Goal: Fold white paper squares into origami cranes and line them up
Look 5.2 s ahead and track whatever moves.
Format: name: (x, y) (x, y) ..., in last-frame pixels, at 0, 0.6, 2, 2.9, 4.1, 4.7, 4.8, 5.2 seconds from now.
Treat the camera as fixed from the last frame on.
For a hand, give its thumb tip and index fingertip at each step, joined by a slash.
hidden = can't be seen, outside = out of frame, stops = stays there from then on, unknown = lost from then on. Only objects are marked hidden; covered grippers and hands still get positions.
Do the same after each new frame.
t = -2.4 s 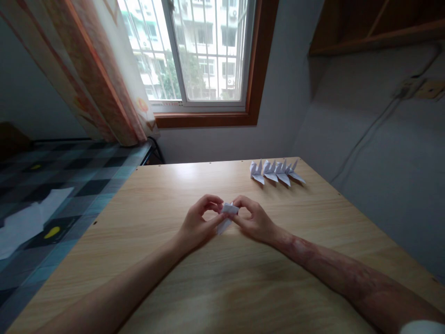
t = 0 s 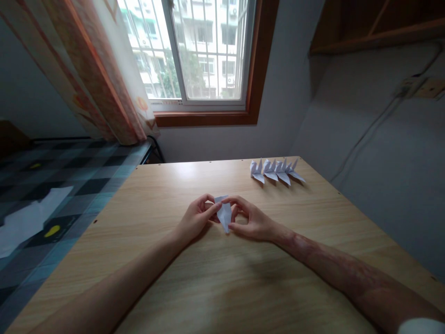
white folded origami paper: (224, 213) (231, 218) (231, 216) (228, 200) (228, 206) stops
left hand: (223, 205)/(218, 207) (226, 208)/(227, 212) (226, 209)/(224, 201) (227, 210)/(227, 214) (229, 211)/(225, 218) (226, 211)/(226, 214) (228, 213)/(227, 214) (226, 209)/(224, 215)
right hand: (230, 228)/(223, 204) (229, 211)/(230, 213) (231, 207)/(232, 206) (231, 207)/(236, 210) (229, 213)/(227, 205) (234, 211)/(224, 214) (235, 212)/(225, 216) (230, 209)/(235, 198)

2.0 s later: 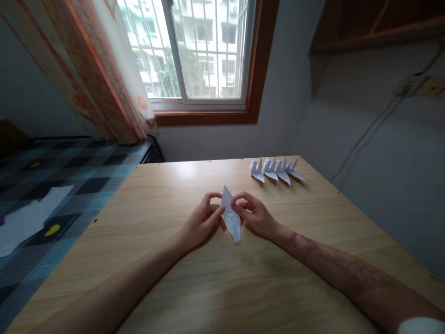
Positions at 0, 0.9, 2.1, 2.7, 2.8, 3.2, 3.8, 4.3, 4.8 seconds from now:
white folded origami paper: (231, 215) (228, 200) (228, 206) (228, 208) (229, 209) (228, 206) (229, 211) (228, 209) (225, 213)
left hand: (226, 208)/(224, 200) (227, 209)/(227, 213) (229, 211)/(225, 217) (226, 210)/(226, 213) (228, 212)/(227, 213) (227, 208)/(224, 215) (230, 211)/(226, 221) (230, 211)/(228, 217) (226, 209)/(222, 219)
right hand: (232, 206)/(232, 205) (231, 206)/(236, 209) (229, 212)/(227, 204) (234, 210)/(224, 213) (235, 211)/(225, 216) (230, 209)/(235, 197) (229, 212)/(233, 214) (228, 214)/(234, 220) (238, 200)/(238, 195)

